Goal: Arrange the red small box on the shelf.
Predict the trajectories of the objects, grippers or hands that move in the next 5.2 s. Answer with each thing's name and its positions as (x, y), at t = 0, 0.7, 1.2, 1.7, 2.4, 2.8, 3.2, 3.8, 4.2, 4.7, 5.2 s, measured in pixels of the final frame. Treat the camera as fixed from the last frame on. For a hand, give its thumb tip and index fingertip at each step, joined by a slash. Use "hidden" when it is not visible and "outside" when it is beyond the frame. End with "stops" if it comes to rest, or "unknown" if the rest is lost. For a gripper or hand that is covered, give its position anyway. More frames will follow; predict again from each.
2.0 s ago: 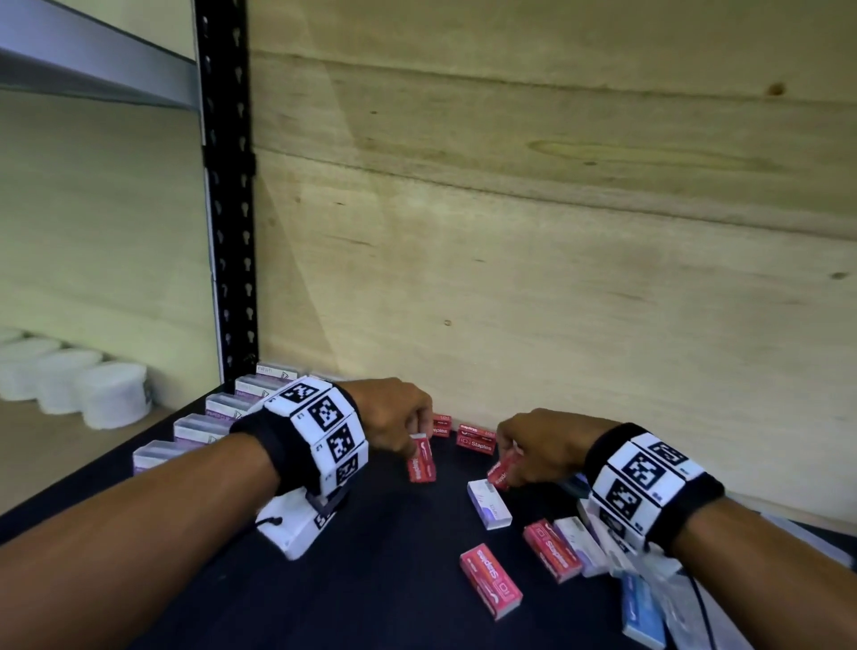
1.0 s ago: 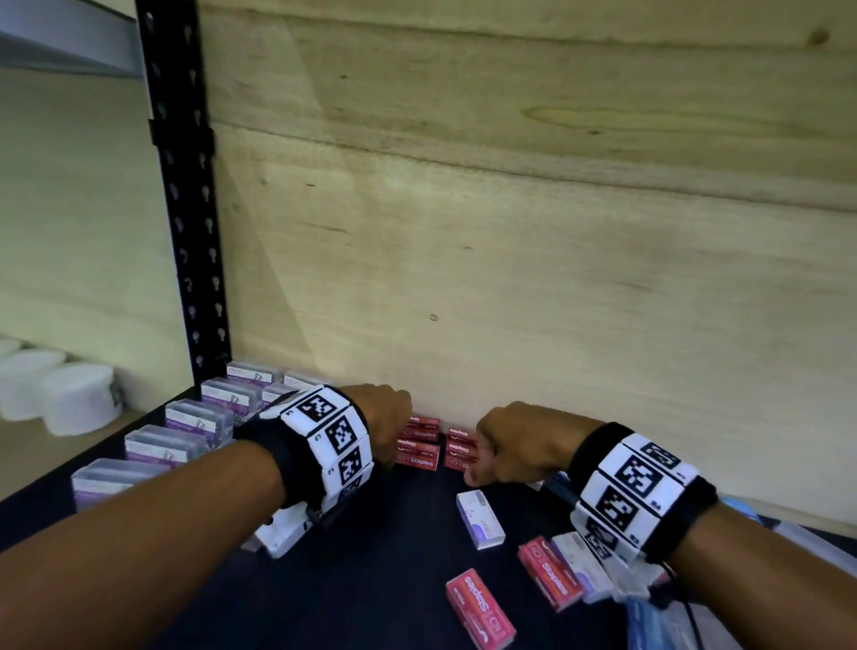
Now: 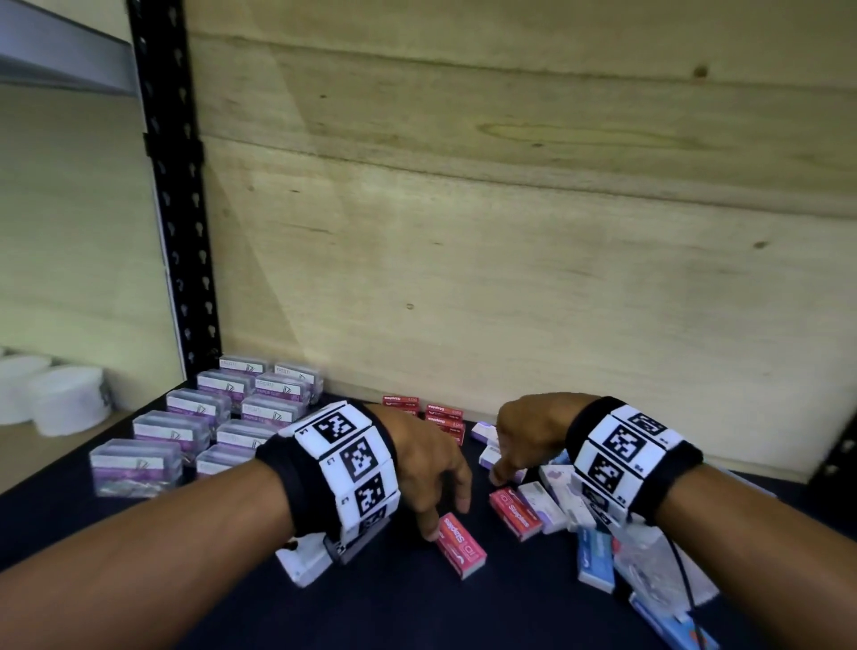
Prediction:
red staples box: (459, 544) (408, 524) (406, 507) (396, 459) (400, 450) stops
red staples box: (514, 513) (498, 514) (491, 514) (449, 458) (439, 452) stops
red staples box: hidden hidden hidden hidden hidden hidden (608, 501) (617, 500) (617, 496) (620, 496) (591, 463)
red staples box: hidden hidden hidden hidden hidden hidden (621, 474) (621, 474) (617, 469) (623, 455) (656, 449)
white and purple small box: (497, 462) hidden hidden hidden hidden hidden (514, 467) stops
left hand: (443, 531)/(471, 506) (393, 561)/(411, 512) (407, 514)/(431, 486) (390, 456)/(385, 449) (384, 446)/(382, 427) (378, 453)/(382, 422) (452, 433)/(440, 414) (618, 499)/(581, 479) (621, 516)/(583, 487) (618, 510)/(596, 476) (592, 449)/(582, 451)
right hand: (489, 480)/(524, 466) (500, 536)/(508, 512) (509, 532)/(503, 520) (471, 460)/(464, 450) (460, 449)/(448, 428) (453, 464)/(451, 433) (571, 450)/(574, 447) (658, 487)/(647, 465) (637, 496)/(598, 450) (628, 486)/(613, 446) (654, 481)/(633, 427)

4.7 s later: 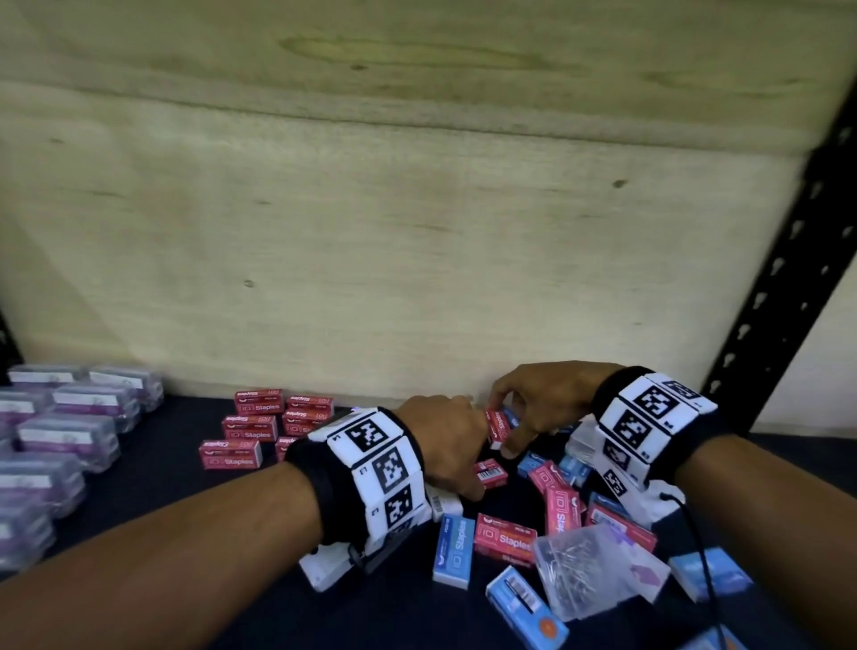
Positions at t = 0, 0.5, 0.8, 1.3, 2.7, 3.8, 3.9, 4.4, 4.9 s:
red staples box: (489, 473) (452, 443) (311, 465) (164, 505) (204, 491) stops
red staples box: (497, 426) (524, 417) (437, 427) (274, 487) (267, 492) hidden hidden hidden (273, 487)
red staples box: (505, 539) (505, 539) (505, 539) hidden hidden (511, 545) (509, 544) (507, 505) (391, 459)
red staples box: (549, 478) (549, 478) (549, 478) (549, 478) (549, 478) (549, 478) (549, 478) (547, 473) (485, 436)
left hand: (485, 489)/(469, 453) (451, 429)/(449, 430) (309, 447)/(310, 451) (162, 489)/(171, 484) (207, 476)/(203, 462) (507, 544)/(502, 513) (500, 554)/(499, 516) (494, 514)/(497, 477) (375, 458)/(391, 435)
right hand: (501, 459)/(492, 416) (520, 453)/(507, 395) (429, 480)/(432, 429) (287, 491)/(300, 481) (277, 506)/(294, 464) (565, 479)/(575, 471) (552, 475)/(568, 472) (544, 467)/(555, 467) (479, 422)/(471, 410)

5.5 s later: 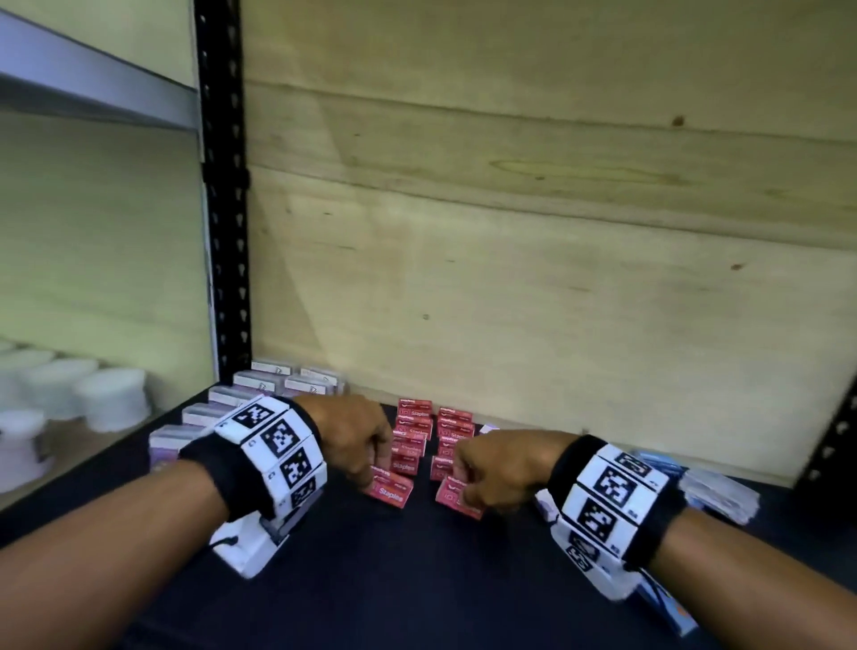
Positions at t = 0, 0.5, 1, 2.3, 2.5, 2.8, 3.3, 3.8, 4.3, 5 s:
red staples box: (459, 496) (443, 488) (443, 489) hidden hidden hidden hidden (443, 489) stops
red staples box: (679, 525) (679, 525) (679, 525) (679, 525) (669, 527) (650, 512) (586, 467) (422, 483) (356, 514) (380, 510)
red staples box: hidden hidden hidden (736, 550) (735, 551) (727, 541) (655, 478) (528, 497) (455, 520) (442, 521)
left hand: (371, 484)/(386, 471) (373, 487)/(378, 469) (382, 479)/(388, 461) (655, 520)/(682, 514) (656, 526)/(681, 517) (631, 509)/(636, 491) (562, 473)/(571, 446) (399, 488)/(417, 460) (335, 525)/(355, 495) (369, 518)/(378, 494)
right hand: (467, 493)/(475, 490) (448, 489)/(452, 476) (445, 489)/(446, 469) (749, 548)/(746, 550) (745, 544)/(740, 548) (732, 534)/(736, 540) (659, 484)/(670, 485) (545, 522)/(517, 487) (462, 522)/(462, 522) (434, 519)/(444, 513)

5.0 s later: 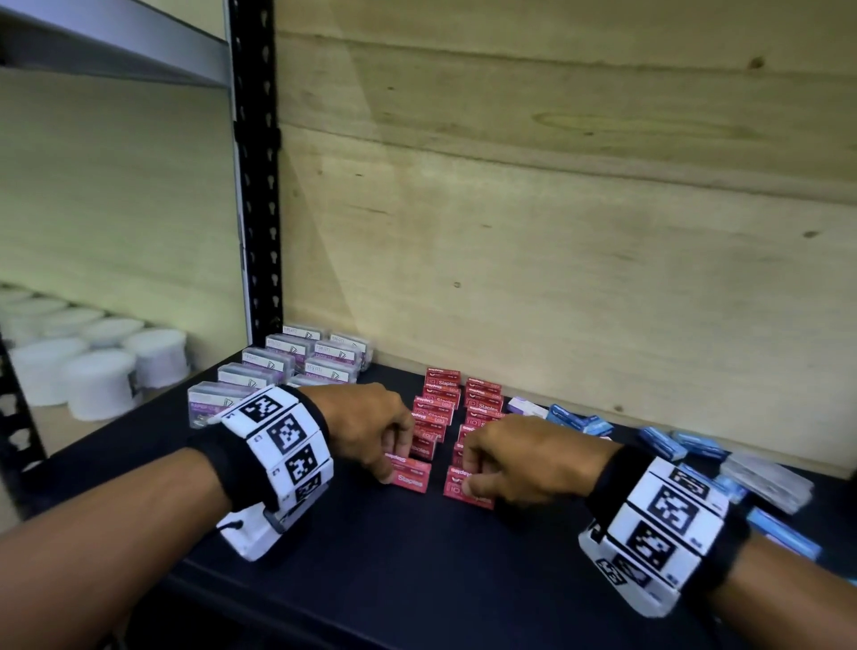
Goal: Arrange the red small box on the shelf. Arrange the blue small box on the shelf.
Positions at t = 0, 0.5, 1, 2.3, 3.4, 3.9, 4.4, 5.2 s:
red staples box: (407, 473) (393, 465) hidden (393, 463) stops
clear paper clip case: (737, 558) (737, 558) (737, 558) (752, 561) (506, 428) (235, 416) (185, 446) (187, 440)
clear paper clip case: (766, 480) (766, 480) (766, 480) (759, 475) (618, 415) (360, 428) (284, 458) (277, 453)
left hand: (395, 480)/(405, 458) (378, 479)/(389, 446) (540, 446)/(532, 427) (764, 594)/(761, 541) (532, 395)/(531, 398) (248, 376)/(264, 382) (169, 424)/(211, 413) (178, 428)/(203, 409)
right hand: (460, 485)/(471, 480) (466, 492)/(475, 467) (658, 457)/(660, 445) (767, 503)/(762, 461) (616, 402)/(613, 399) (366, 432)/(379, 421) (284, 468)/(297, 433) (274, 456)/(291, 422)

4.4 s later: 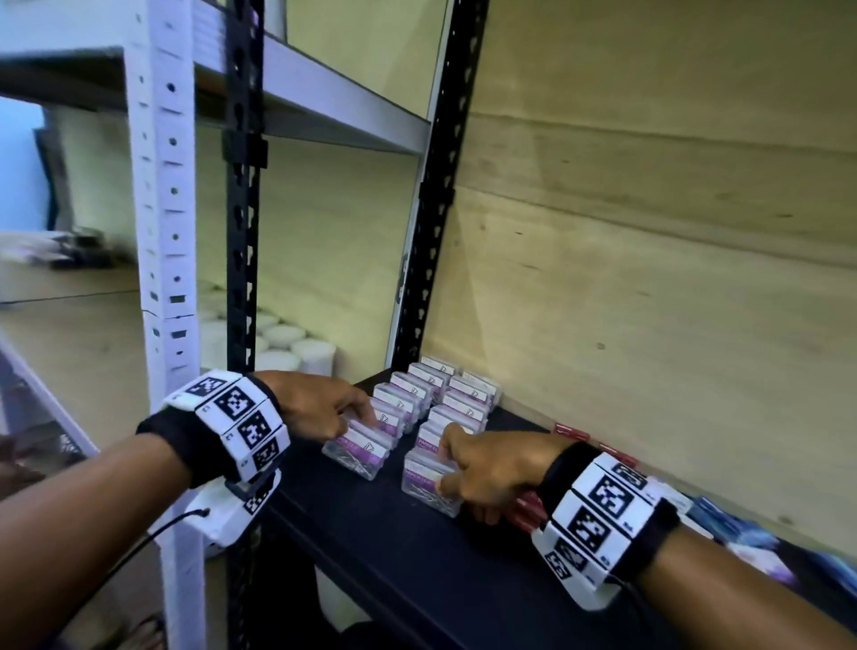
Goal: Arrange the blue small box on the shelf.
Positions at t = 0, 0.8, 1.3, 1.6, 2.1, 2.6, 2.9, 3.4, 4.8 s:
white and purple small box: (686, 528) (686, 528) (686, 528) (686, 528) (686, 528) (689, 530) (703, 527) outside outside
white and purple small box: (760, 560) (760, 560) (760, 560) (760, 560) (760, 560) (752, 560) (776, 562) outside outside
left hand: (347, 427)/(374, 425) (349, 431)/(367, 420) (367, 405)/(385, 383) (514, 413)/(526, 403) (683, 489)/(681, 483) (675, 528)/(678, 507) (697, 528)/(688, 503) outside outside/(844, 539)
right hand: (434, 490)/(442, 460) (425, 477)/(435, 448) (468, 481)/(472, 458) (630, 479)/(633, 474) (777, 557)/(760, 532) (783, 586)/(764, 544) (806, 586)/(797, 557) outside outside

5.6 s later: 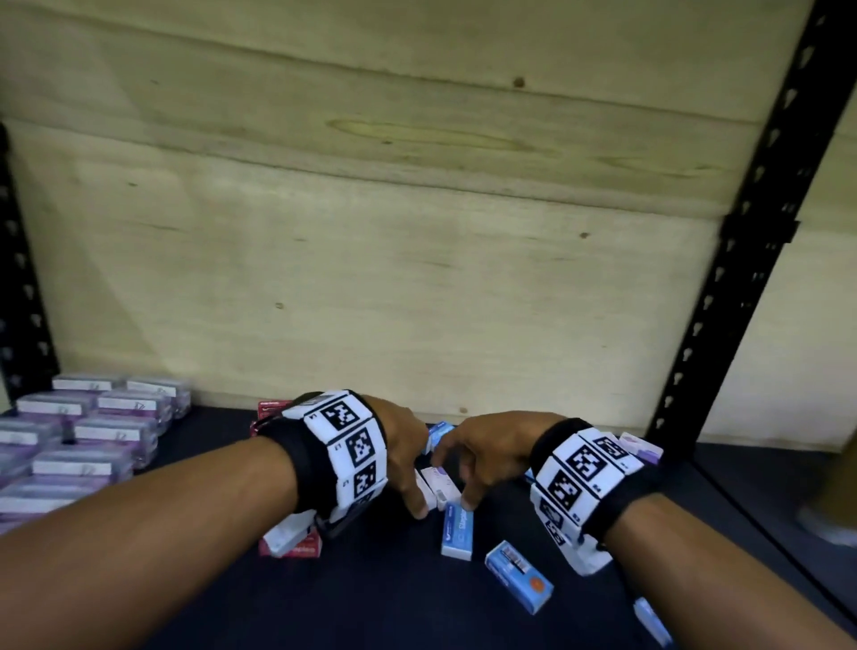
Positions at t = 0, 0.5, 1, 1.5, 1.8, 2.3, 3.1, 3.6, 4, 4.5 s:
white and purple small box: (423, 490) (406, 482) (421, 435) (602, 459) (642, 470) (636, 474) stops
white and purple small box: (442, 485) (445, 482) (486, 455) (679, 481) (681, 484) (677, 485) hidden hidden hidden (674, 476)
white and purple small box: (380, 429) (380, 429) (380, 429) (380, 429) (380, 429) (380, 430) (380, 433) (386, 433) (448, 429) (536, 423)
white and purple small box: (601, 532) (601, 532) (601, 532) (601, 532) (601, 532) (601, 532) (600, 536) (600, 535) (645, 520) (698, 501)
left hand: (429, 509)/(391, 476) (402, 482)/(401, 457) (418, 455)/(402, 423) (604, 479)/(572, 441) (645, 487)/(615, 449) (612, 469)/(578, 444) (383, 428)/(400, 412) (381, 438)/(378, 417) unknown
right hand: (463, 507)/(435, 469) (457, 505)/(449, 479) (495, 453)/(486, 430) (691, 478)/(687, 477) (688, 478)/(678, 466) (673, 473)/(674, 466) (597, 548)/(604, 523) (603, 548)/(601, 518) unknown

